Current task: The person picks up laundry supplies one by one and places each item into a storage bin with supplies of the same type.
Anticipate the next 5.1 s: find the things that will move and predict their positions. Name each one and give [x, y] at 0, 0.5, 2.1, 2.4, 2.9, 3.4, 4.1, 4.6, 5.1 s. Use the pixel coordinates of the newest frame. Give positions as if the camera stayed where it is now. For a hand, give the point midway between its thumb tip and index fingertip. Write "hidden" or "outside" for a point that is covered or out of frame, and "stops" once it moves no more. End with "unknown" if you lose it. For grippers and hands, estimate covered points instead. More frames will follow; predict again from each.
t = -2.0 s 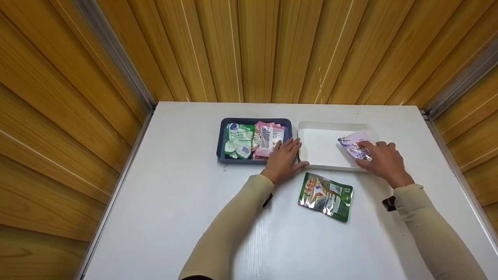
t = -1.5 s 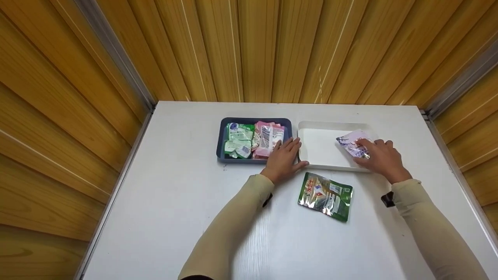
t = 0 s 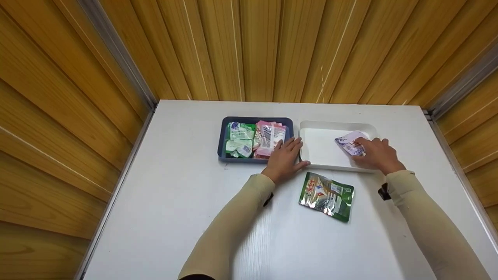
right hand: [358, 153] [356, 152] [351, 152] [351, 152] [351, 150] [352, 150] [341, 160] [332, 169] [324, 178]

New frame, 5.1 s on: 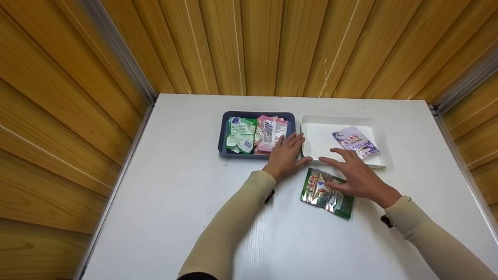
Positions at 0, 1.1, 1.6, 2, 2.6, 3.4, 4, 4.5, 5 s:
right hand: [326, 174] [319, 191] [318, 195] stops

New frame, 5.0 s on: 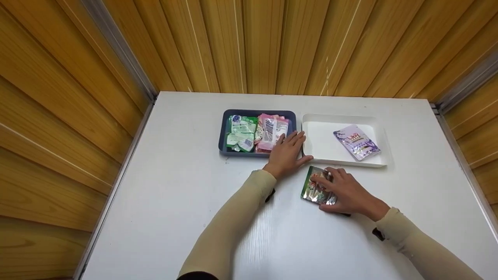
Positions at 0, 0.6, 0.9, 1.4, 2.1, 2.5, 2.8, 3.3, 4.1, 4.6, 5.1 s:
green and silver foil pouch: [327, 191] [327, 191] [328, 191] [329, 191] [330, 189] [330, 186] [330, 184] [333, 181] [334, 174] [334, 169] [336, 161]
right hand: [320, 195] [319, 194] [320, 195] [322, 195] [322, 193] [322, 192] [322, 190] [325, 184] [327, 179] [328, 174] [330, 164]

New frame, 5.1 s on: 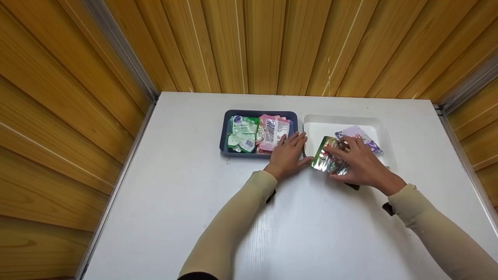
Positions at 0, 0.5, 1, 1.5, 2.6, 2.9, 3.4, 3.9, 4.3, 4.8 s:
green and silver foil pouch: [338, 162] [337, 151] [340, 143] [341, 138] [342, 135] [343, 136] stops
right hand: [332, 165] [331, 155] [333, 145] [335, 138] [335, 134] [336, 134] [336, 136] stops

